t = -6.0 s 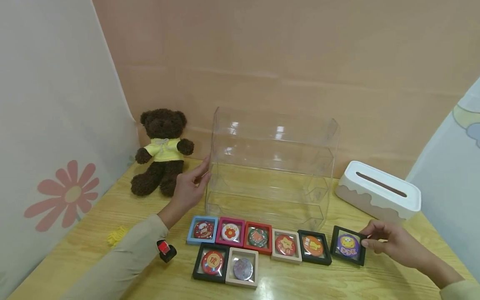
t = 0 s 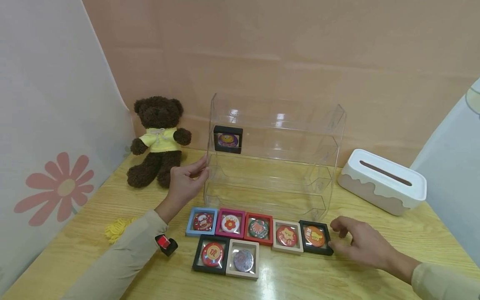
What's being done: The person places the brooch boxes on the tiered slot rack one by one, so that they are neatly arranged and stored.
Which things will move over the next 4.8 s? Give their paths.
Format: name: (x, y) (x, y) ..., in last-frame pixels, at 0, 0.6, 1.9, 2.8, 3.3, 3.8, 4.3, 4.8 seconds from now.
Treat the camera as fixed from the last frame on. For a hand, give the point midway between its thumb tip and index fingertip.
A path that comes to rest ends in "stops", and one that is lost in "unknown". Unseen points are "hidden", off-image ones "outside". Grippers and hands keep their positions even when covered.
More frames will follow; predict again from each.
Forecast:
black box with orange brooch: (316, 238) (316, 237) (320, 232) (330, 208) (333, 184) (329, 166) (308, 150) (295, 136)
right hand: (335, 239) (332, 237) (341, 229) (356, 209) (361, 188) (356, 170) (335, 152) (321, 135)

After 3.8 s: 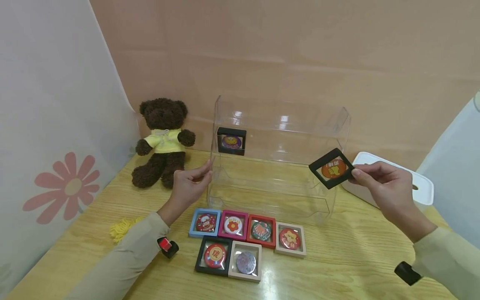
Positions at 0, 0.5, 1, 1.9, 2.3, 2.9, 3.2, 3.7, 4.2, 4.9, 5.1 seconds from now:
black box with orange brooch: (332, 168) (312, 152) (299, 138) (270, 137) (262, 139) (259, 143) stops
right hand: (360, 173) (338, 155) (325, 138) (290, 133) (283, 134) (277, 137) (276, 137) (276, 137) (293, 144) (312, 203) (313, 215)

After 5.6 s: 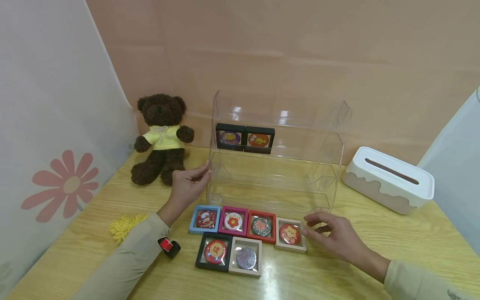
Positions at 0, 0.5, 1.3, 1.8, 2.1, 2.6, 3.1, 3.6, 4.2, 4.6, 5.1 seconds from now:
beige box with red star brooch: (290, 234) (290, 234) (290, 234) (292, 234) (293, 233) (297, 232) (298, 226) (302, 207) (303, 181) (301, 164) (302, 144)
right hand: (309, 230) (306, 234) (304, 237) (307, 239) (310, 233) (315, 226) (317, 221) (324, 205) (327, 182) (326, 164) (327, 143)

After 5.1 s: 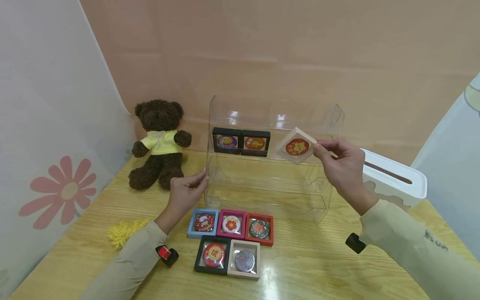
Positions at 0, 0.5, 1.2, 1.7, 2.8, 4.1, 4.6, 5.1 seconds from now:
beige box with red star brooch: (297, 146) (294, 135) (287, 140) (284, 145) stops
right hand: (321, 145) (316, 133) (306, 135) (302, 139) (306, 139) (279, 223) (276, 229) (275, 230)

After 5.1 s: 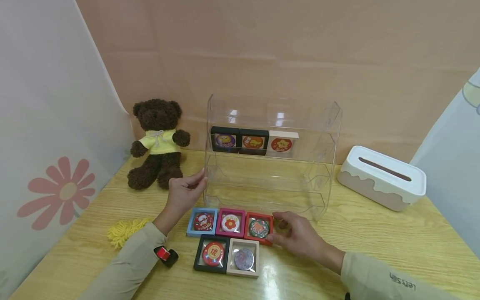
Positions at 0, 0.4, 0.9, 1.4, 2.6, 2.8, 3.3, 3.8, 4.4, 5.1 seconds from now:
red box with green brooch: (259, 228) (258, 228) (259, 228) (260, 228) (264, 223) (267, 220) (278, 204) (291, 187) (312, 160) (325, 133)
right hand: (274, 229) (272, 231) (271, 230) (272, 231) (281, 220) (284, 216) (294, 199) (310, 183) (335, 155) (352, 125)

